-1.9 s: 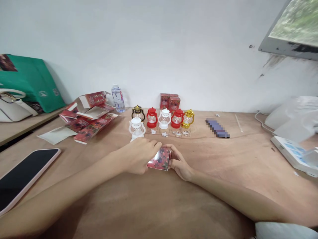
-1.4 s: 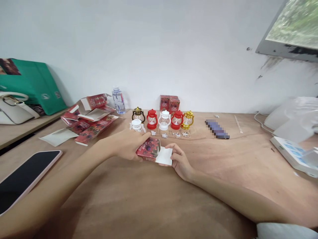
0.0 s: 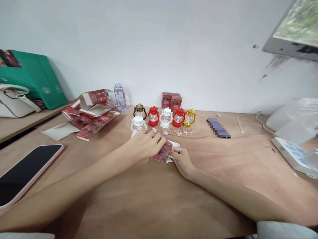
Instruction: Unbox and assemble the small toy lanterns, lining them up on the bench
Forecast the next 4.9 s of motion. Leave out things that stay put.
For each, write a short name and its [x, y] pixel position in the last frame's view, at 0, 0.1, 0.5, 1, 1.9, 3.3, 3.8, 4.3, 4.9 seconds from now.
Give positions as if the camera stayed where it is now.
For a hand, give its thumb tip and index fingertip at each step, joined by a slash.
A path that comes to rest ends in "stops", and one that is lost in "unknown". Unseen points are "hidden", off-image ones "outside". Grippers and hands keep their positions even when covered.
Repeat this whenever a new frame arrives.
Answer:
red printed lantern box: [163, 152] [164, 152] [167, 148] [162, 137] [163, 140] [132, 103] [138, 114] [153, 127] [163, 121]
bronze toy lantern: hidden hidden hidden [173, 136] [172, 138] [165, 138] [165, 141] [163, 145] [163, 145]
left hand: [147, 148]/[157, 143] [151, 147]/[159, 144] [155, 143]/[162, 140] [149, 135]/[158, 126] [146, 142]/[157, 130] [136, 115]/[114, 97] [138, 95]/[150, 105] [140, 103]/[151, 108] [151, 126]/[155, 112]
right hand: [166, 150]/[165, 155] [166, 151]/[165, 155] [167, 147]/[165, 148] [177, 134]/[176, 136] [174, 137]/[172, 139] [166, 130]/[170, 129] [165, 137]/[171, 123] [146, 140]/[152, 108] [159, 128]/[162, 106]

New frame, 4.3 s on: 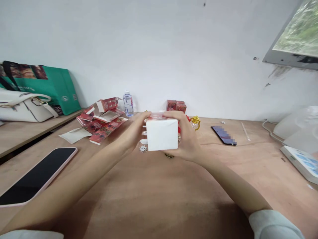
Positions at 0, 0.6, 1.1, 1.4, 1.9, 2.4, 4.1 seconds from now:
red printed lantern box: [162, 132] [171, 127] [170, 125] [174, 121] [170, 118] [161, 133] [162, 151]
left hand: [151, 111]/[159, 114] [160, 132]/[164, 119] [155, 133]/[160, 117] [164, 138]/[165, 108] [163, 140]/[161, 113] [165, 151]/[164, 118] unknown
right hand: [156, 144]/[163, 116] [167, 134]/[171, 114] [165, 142]/[173, 114] [168, 141]/[178, 108] [170, 133]/[167, 127] [174, 139]/[169, 132] [181, 122]/[186, 108]

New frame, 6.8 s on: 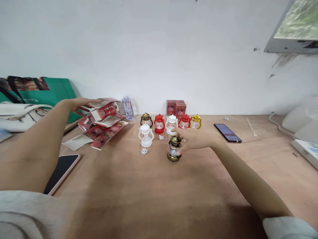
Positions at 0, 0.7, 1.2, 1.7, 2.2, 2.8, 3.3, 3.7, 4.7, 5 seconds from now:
red printed lantern box: [101, 104] [105, 107] [108, 109] [104, 106] [104, 101] [106, 104] stops
clear plastic water bottle: [128, 108] [128, 108] [128, 108] [128, 108] [128, 108] [148, 116] [135, 105] [135, 105] [203, 78] [229, 83]
right hand: [177, 154]/[174, 138] [172, 164]/[170, 148] [171, 162]/[171, 150] [171, 162]/[171, 150] [171, 162]/[171, 149] [171, 163]/[170, 149] [172, 162]/[171, 149] [171, 162]/[170, 148] [190, 101]/[200, 92] [207, 99]/[218, 96]

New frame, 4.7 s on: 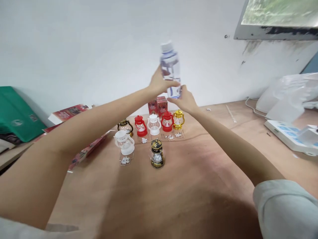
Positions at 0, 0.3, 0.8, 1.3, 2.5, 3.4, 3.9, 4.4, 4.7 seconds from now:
clear plastic water bottle: [170, 70] [199, 73] [188, 99] [183, 99] stops
left hand: [177, 84]/[171, 71] [199, 90]/[196, 75] [172, 98]/[173, 92] [156, 97]/[158, 92] [165, 167]/[161, 149] [159, 162]/[154, 142] [154, 159]/[157, 158] [156, 153]/[153, 156] [151, 150]/[151, 154]
right hand: [167, 98]/[177, 87] [185, 93]/[195, 88] [182, 106]/[191, 103] [183, 104]/[186, 103] unknown

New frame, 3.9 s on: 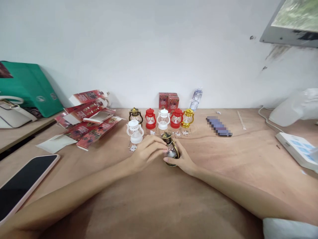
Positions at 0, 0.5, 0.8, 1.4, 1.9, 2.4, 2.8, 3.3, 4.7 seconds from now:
bronze toy lantern: [170, 149] [171, 149] [170, 148] [166, 163] [174, 149] [179, 144] [177, 143] [173, 143] [173, 143]
thin wire ring handle: hidden hidden hidden [160, 155] [155, 140] hidden hidden hidden [159, 152]
left hand: [165, 149]/[167, 149] [166, 145]/[162, 147] [163, 141]/[161, 145] [168, 146]/[157, 154] [157, 128]/[153, 137] [161, 149]/[156, 152] [165, 155]/[158, 153] [166, 153]/[163, 151] [161, 148]/[158, 150]
right hand: [164, 159]/[166, 145] [165, 156]/[168, 146] [164, 158]/[167, 146] [167, 182]/[161, 163] [172, 158]/[168, 148] [173, 151]/[173, 141] [179, 142]/[172, 145] [173, 145]/[172, 141] [177, 138]/[174, 138]

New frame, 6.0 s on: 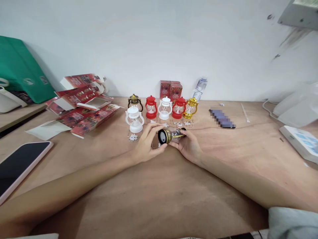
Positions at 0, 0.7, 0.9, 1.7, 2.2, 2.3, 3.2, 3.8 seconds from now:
left hand: [164, 143]/[167, 128] [162, 140]/[165, 131] [162, 140]/[166, 132] stops

